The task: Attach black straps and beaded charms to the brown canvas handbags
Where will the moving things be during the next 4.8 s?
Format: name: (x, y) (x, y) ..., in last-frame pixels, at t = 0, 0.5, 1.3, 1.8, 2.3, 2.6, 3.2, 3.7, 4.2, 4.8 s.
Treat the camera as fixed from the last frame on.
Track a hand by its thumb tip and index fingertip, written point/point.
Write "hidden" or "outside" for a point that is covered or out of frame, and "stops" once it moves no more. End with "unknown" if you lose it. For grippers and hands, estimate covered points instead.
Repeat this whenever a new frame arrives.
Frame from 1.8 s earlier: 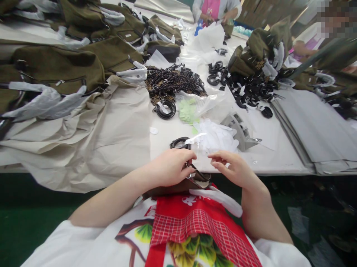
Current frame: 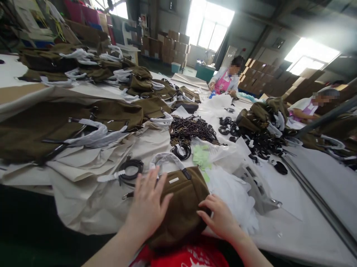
beaded charm with ring: hidden hidden (204, 135) (200, 209) (202, 213) (200, 213) (201, 224) (208, 224) (211, 229) (197, 210)
left hand: (165, 195)/(166, 174) (172, 210)/(179, 194) (174, 204)/(178, 193) (195, 203)/(196, 200) (196, 209)/(194, 210) (193, 211)/(192, 210) (204, 215)/(204, 212) (207, 209)/(205, 212) (210, 207)/(203, 209) (187, 171)/(186, 170)
right hand: (201, 209)/(200, 209) (175, 143)/(173, 144) (205, 132)/(201, 131) (219, 208)/(212, 211) (223, 213)/(214, 216) (220, 216)/(221, 235) (206, 216)/(202, 207) (210, 210)/(207, 218) (209, 206)/(205, 213) (193, 189)/(193, 194)

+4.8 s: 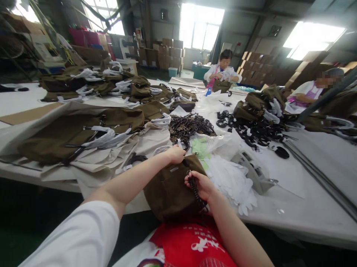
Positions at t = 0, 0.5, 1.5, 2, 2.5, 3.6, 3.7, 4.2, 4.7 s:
brown canvas handbag: (174, 191) (178, 194) (192, 193) (190, 202) (239, 168) (225, 198) (217, 201) (199, 214) (202, 213)
beaded charm with ring: (195, 189) (195, 188) (194, 192) (186, 186) (307, 174) (246, 202) (240, 206) (209, 230) (197, 225)
coiled black strap: (137, 159) (137, 159) (137, 159) (137, 159) (137, 159) (145, 168) (152, 176) (148, 184) (150, 184)
left hand: (185, 159)/(185, 159) (186, 164)/(182, 169) (187, 177)/(182, 182) (141, 172)/(144, 160) (119, 170)/(120, 164) (152, 172)/(155, 171) (158, 178)/(165, 175) (162, 185)/(159, 195) (165, 211)/(171, 217)
right hand: (190, 172)/(190, 177) (188, 171)/(188, 176) (211, 168)/(210, 161) (209, 180)/(206, 178) (329, 141)/(308, 128) (260, 189)/(258, 182) (253, 193)/(251, 187) (232, 227)/(227, 214) unknown

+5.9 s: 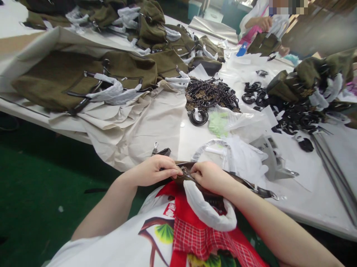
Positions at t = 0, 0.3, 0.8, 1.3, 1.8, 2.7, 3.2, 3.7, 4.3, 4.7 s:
white paper tag: hidden hidden (160, 181) (153, 184) (151, 178) (147, 169) (149, 169) (152, 167) stops
left hand: (178, 174)/(184, 177) (179, 164)/(180, 169) (181, 150)/(179, 159) (180, 159)/(183, 138) (178, 168)/(195, 146) (186, 156)/(196, 148) (199, 156)/(210, 147) (196, 161)/(196, 165) (201, 171)/(200, 176) (201, 172)/(200, 176)
right hand: (195, 174)/(191, 178) (196, 167)/(194, 172) (187, 164)/(186, 166) (189, 165)/(189, 175) (193, 169)/(194, 179) (192, 163)/(191, 164) (196, 160)/(194, 165) (203, 165)/(201, 158) (207, 176)/(209, 155) (206, 176)/(206, 155)

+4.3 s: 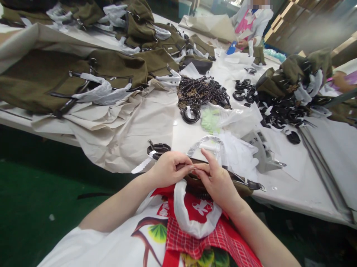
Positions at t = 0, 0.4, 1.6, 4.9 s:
brown canvas handbag: (209, 182) (210, 182) (209, 182) outside
brown canvas handbag: (112, 69) (112, 69) (112, 69) (86, 51)
left hand: (192, 167)/(192, 172) (192, 168)/(192, 172) (190, 168)/(190, 173) (138, 64)/(131, 62)
right hand: (199, 171)/(200, 150) (197, 171)/(197, 151) (195, 171)/(190, 172) unknown

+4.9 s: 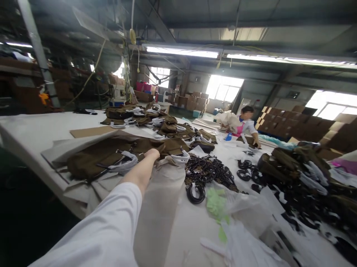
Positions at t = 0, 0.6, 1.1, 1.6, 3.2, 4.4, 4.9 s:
brown canvas handbag: (137, 150) (175, 146) outside outside outside outside (210, 263)
left hand: (161, 151)/(158, 149) (169, 177)/(176, 169) (158, 245)/(159, 241) outside outside unknown

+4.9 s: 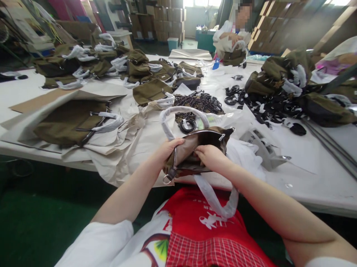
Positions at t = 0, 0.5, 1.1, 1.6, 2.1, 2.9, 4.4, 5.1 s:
brown canvas handbag: (196, 154) (194, 160) (206, 215) (197, 186) (191, 185) (190, 185) (196, 193) (194, 189)
small green sticker: hidden hidden hidden hidden (208, 136) (215, 131) hidden hidden
left hand: (187, 140)/(185, 144) (182, 154)/(188, 150) (196, 185)/(204, 180) (181, 159)/(189, 158) (176, 168)/(186, 169) (182, 167)/(188, 165) (196, 166)/(197, 162) (193, 162)/(194, 156)

